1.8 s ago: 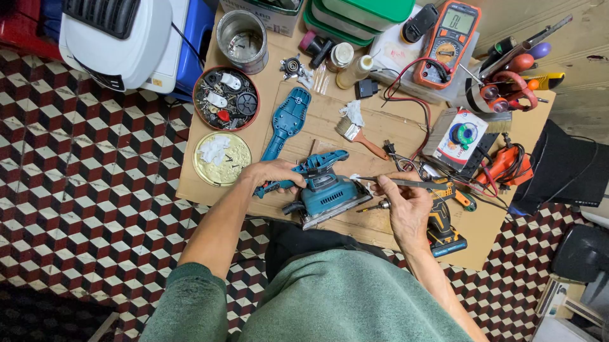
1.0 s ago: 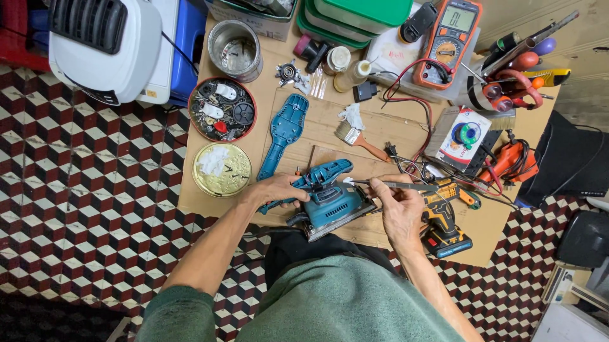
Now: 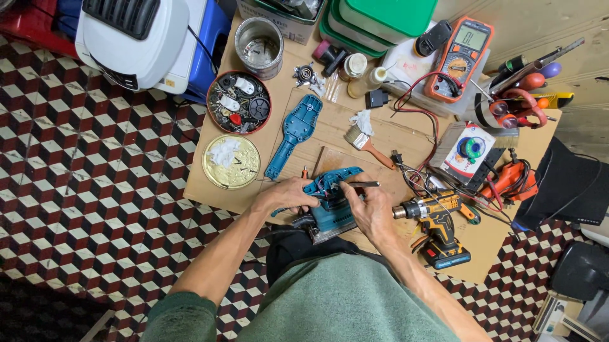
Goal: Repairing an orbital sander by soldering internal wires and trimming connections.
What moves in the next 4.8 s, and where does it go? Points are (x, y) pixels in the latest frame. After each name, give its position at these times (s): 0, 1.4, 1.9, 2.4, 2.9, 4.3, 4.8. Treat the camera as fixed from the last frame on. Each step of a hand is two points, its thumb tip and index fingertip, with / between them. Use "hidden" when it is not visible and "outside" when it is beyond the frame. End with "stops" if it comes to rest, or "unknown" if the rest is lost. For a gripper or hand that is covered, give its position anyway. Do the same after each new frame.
metal tweezers tipped with a white wad: (358, 184) (350, 176) (356, 176) (361, 174) (355, 180) (403, 189) (416, 195)
left hand: (318, 206)/(318, 198) (317, 206)/(315, 192) (317, 205)/(315, 196) (319, 205)/(317, 194) (317, 204)/(317, 195) (319, 205)/(318, 202) (330, 212)/(329, 209)
right hand: (345, 185)/(348, 182) (338, 180)/(343, 183) (343, 179)/(349, 184) (345, 177)/(349, 180) (342, 181)/(346, 181) (407, 185)/(404, 185) (400, 193)/(402, 190)

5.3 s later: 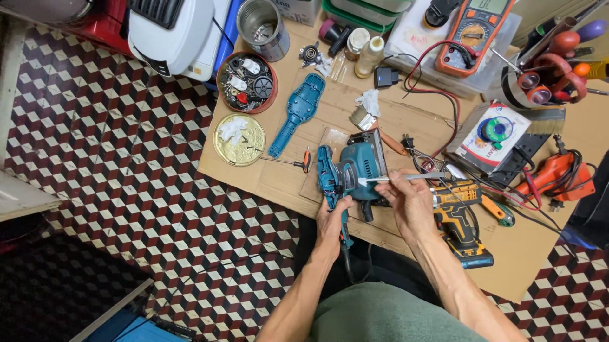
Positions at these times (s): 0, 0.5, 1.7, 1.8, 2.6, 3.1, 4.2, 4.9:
teal orbital sander: (350, 173) (359, 173) (361, 179) (362, 176) (361, 175) (360, 174) (353, 174) (354, 174)
metal tweezers tipped with a white wad: (404, 178) (415, 179) (425, 198) (423, 196) (420, 202) (381, 191) (376, 169) (380, 180)
left hand: (347, 198)/(347, 191) (340, 192)/(344, 179) (341, 165)/(338, 167) stops
right hand: (396, 175)/(397, 173) (404, 174)/(402, 174) (408, 195)/(412, 192) (405, 193)/(411, 191) (399, 199)/(407, 196) (363, 192)/(368, 188) (361, 178)/(369, 173) (362, 182)/(368, 181)

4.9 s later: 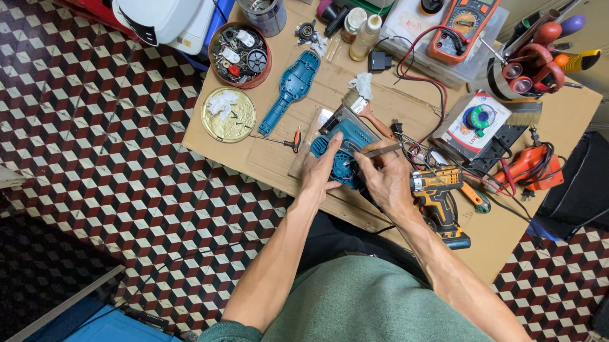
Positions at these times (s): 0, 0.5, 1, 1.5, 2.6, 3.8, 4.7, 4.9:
metal tweezers tipped with a white wad: (375, 154) (372, 149) (369, 139) (375, 146) (375, 148) (373, 147) (362, 130) (369, 133)
right hand: (357, 155)/(364, 155) (357, 153)/(362, 152) (354, 150)/(362, 147) (358, 151)/(361, 151) (357, 152)/(363, 153) (357, 153)/(364, 151) (352, 144)/(356, 130) (353, 146)/(361, 123)

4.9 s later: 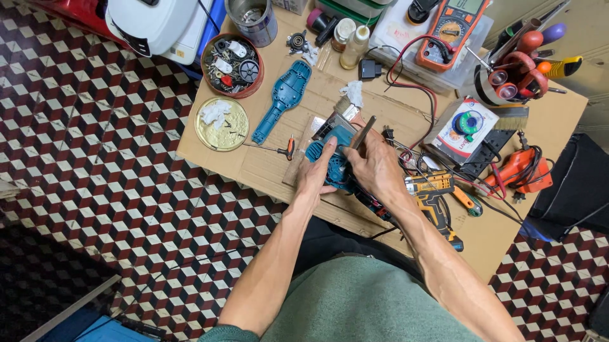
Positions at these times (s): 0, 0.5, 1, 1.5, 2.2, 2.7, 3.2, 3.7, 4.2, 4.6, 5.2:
metal tweezers tipped with a white wad: (361, 138) (377, 147) (370, 145) (370, 145) (371, 156) (374, 165) (353, 187) (355, 180) (359, 181) (368, 184) (378, 198)
right hand: (346, 151)/(353, 128) (358, 153)/(362, 154) (355, 152)/(363, 151) (353, 153)/(359, 150) (354, 159)/(358, 161) (355, 163)/(358, 165) (338, 178)/(342, 177) (337, 168)/(344, 170) (343, 169)/(347, 173) (352, 172)/(356, 175) (382, 195)/(378, 194)

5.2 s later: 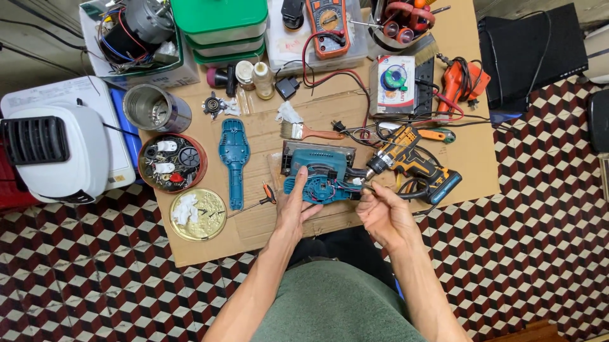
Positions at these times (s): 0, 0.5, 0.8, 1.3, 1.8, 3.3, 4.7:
metal tweezers tipped with a white wad: (375, 188) (377, 183) (355, 182) (323, 179) (346, 175) (354, 179) (352, 192)
right hand: (375, 184)/(372, 184) (356, 183)/(361, 184) (336, 185)/(343, 183) (318, 186)/(325, 181) (331, 181)/(337, 183) (338, 181)/(342, 184) (332, 191)/(337, 189)

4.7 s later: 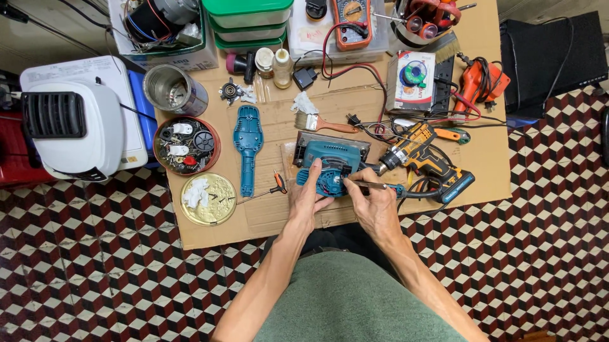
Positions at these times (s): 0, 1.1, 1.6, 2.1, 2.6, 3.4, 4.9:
metal tweezers tipped with a white wad: (367, 184) (365, 180) (365, 178) (364, 176) (380, 173) (367, 168) (400, 183)
right hand: (347, 182)/(352, 180) (347, 179)/(352, 177) (346, 179)/(353, 177) (346, 178)/(352, 176) (360, 171)/(363, 172) (348, 170)/(354, 173) (378, 182)/(382, 183)

